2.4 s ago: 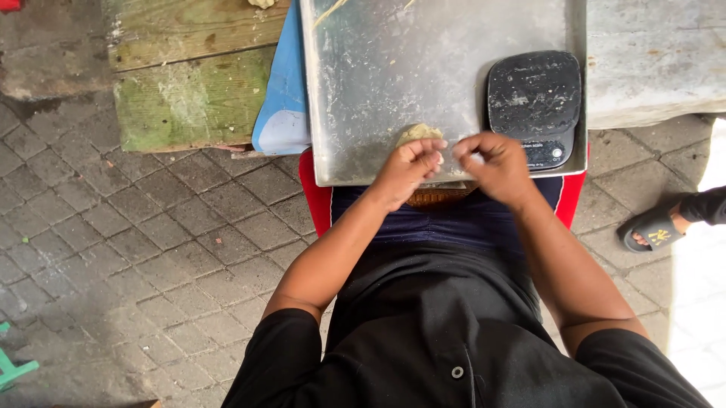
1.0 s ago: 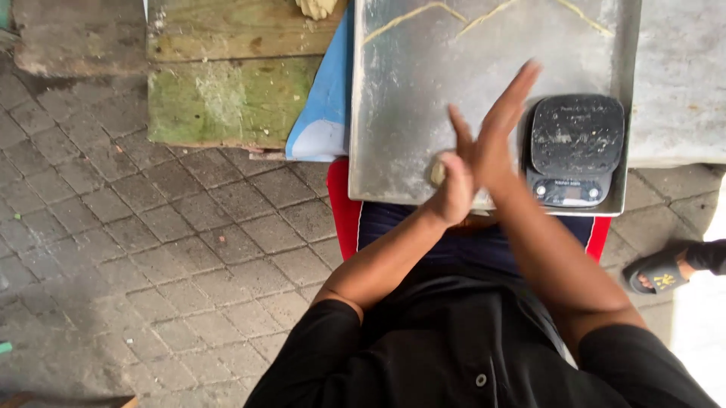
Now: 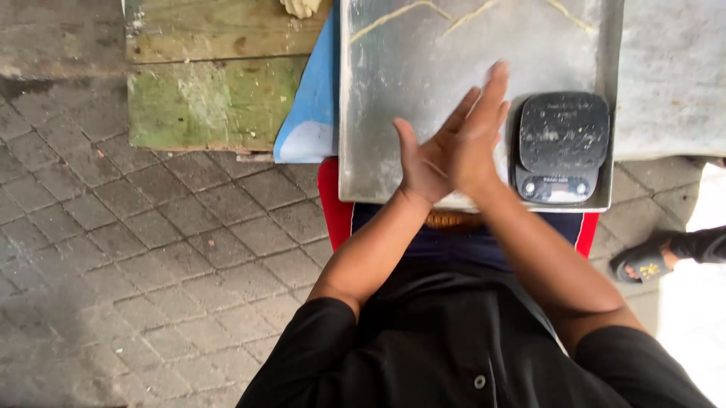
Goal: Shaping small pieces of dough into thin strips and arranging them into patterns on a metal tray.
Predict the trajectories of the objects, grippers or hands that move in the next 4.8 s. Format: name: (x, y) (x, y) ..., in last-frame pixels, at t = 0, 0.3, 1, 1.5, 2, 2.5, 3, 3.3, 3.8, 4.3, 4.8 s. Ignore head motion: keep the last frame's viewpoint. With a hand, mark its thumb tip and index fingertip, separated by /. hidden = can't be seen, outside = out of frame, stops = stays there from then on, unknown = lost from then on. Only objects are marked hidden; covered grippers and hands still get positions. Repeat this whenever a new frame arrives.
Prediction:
short thin dough strip: hidden (427, 164) (377, 85) (379, 77) (368, 73) (369, 74) (366, 73) (365, 71) (363, 72) stops
left hand: (395, 118)/(480, 81) (382, 115)/(466, 83) (323, 129)/(350, 119) (362, 89)/(364, 75) (364, 75)/(361, 82) (356, 83)/(352, 84) (362, 78)/(356, 85) (364, 78)/(358, 81) (357, 84)/(351, 88) stops
right hand: (505, 86)/(539, 41) (470, 136)/(474, 118) (389, 81)/(386, 85) (387, 82)/(386, 71) (368, 60)/(367, 60) (380, 55)/(373, 53) (372, 69)/(368, 65) (367, 61)/(368, 60) (368, 60)/(362, 55) (366, 70)/(363, 67) (364, 69)/(361, 65)

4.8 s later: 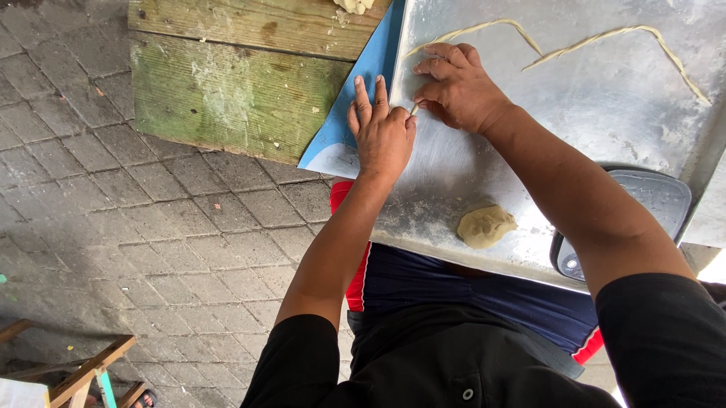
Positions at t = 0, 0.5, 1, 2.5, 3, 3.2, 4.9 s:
small dough lump: (485, 226) (480, 227) hidden hidden (497, 237) (501, 241) (477, 254)
left hand: (414, 119)/(404, 126) (453, 215)/(453, 196) (495, 243)/(498, 206) (538, 265)/(538, 254) (515, 266)/(517, 259) (500, 243)/(497, 241) (523, 240)/(557, 188)
right hand: (420, 103)/(418, 99) (492, 223)/(489, 205) (496, 227)/(493, 217) (542, 280)/(547, 278) (553, 277)/(557, 280) (615, 247)/(622, 247) (633, 231)/(700, 178)

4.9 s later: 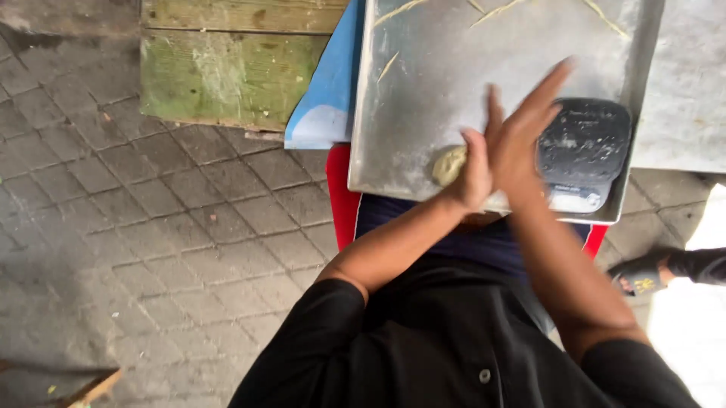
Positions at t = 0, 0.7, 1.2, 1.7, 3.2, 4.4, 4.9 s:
short thin dough strip: hidden hidden (480, 170) (448, 149) (400, 86) stops
left hand: (470, 146)/(492, 107) (417, 147)/(478, 106) (407, 135)/(488, 115) (386, 132)/(446, 101) (387, 91)/(382, 96) (371, 108)/(377, 104) (371, 105)/(378, 103)
right hand: (543, 106)/(583, 66) (487, 121)/(515, 78) (540, 118)/(542, 82) (446, 157)/(456, 143) (402, 89)/(406, 96) (406, 90)/(407, 98) (402, 93)/(409, 102)

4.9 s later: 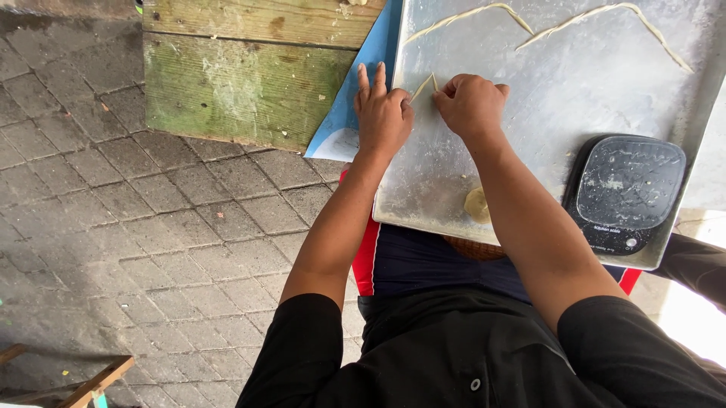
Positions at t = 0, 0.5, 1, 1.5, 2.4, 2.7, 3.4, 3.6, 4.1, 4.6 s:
left hand: (402, 106)/(409, 103) (400, 110)/(407, 106) (400, 114)/(406, 110) (398, 114)/(409, 99) (407, 114)/(407, 112) (411, 110)/(407, 110) (403, 117)/(411, 101) (403, 118)/(412, 101) (407, 112)/(417, 88) (409, 106)/(427, 81)
right hand: (437, 93)/(446, 104) (436, 94)/(444, 106) (437, 93)/(444, 101) (440, 83)/(436, 85) (454, 99)/(445, 92) (461, 104)/(455, 97) (458, 108)/(457, 101) (458, 109)/(457, 101) (454, 107)/(453, 97) (445, 88)/(433, 78)

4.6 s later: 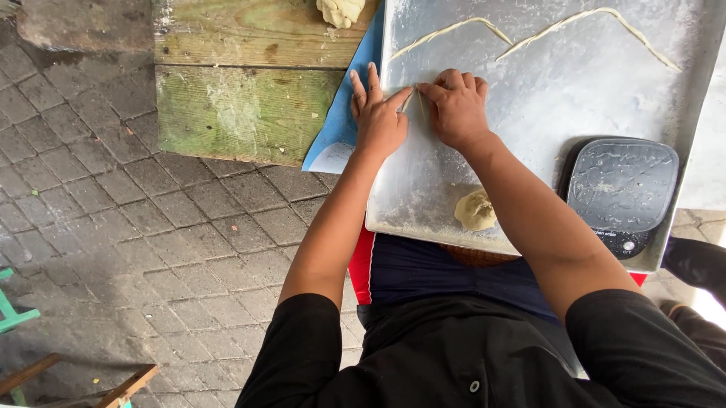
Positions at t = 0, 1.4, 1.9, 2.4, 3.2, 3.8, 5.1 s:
small dough lump: (476, 210) (476, 210) (483, 201) (491, 192) (492, 197) (487, 215) (482, 218)
left hand: (396, 114)/(413, 89) (372, 146)/(380, 127) (504, 219)/(509, 189) (504, 210)/(503, 194) (502, 211)/(501, 196) (479, 223)/(483, 212) (556, 240)/(588, 184)
right hand: (429, 95)/(418, 86) (484, 148)/(479, 142) (507, 206)/(506, 196) (572, 208)/(574, 200) (560, 191)/(560, 188) (618, 194)/(608, 193) (642, 252)/(687, 173)

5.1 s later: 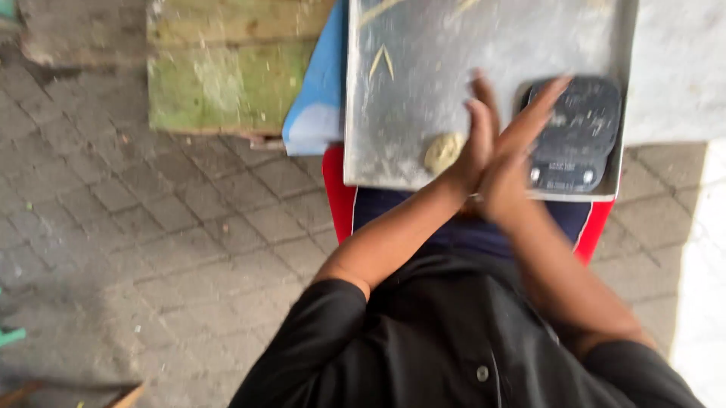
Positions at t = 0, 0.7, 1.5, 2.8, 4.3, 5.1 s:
short thin dough strip: (474, 198) (468, 148) (439, 122) (391, 53) (396, 52) (399, 51)
left hand: (493, 120)/(519, 80) (421, 104)/(506, 80) (381, 93)/(451, 55) (373, 60)/(382, 49) (374, 66)/(387, 52) (374, 66)/(388, 51)
right hand: (564, 115)/(595, 53) (539, 120)/(565, 53) (464, 102)/(467, 88) (398, 50)/(402, 51) (403, 50)/(400, 47) (409, 56)/(413, 49)

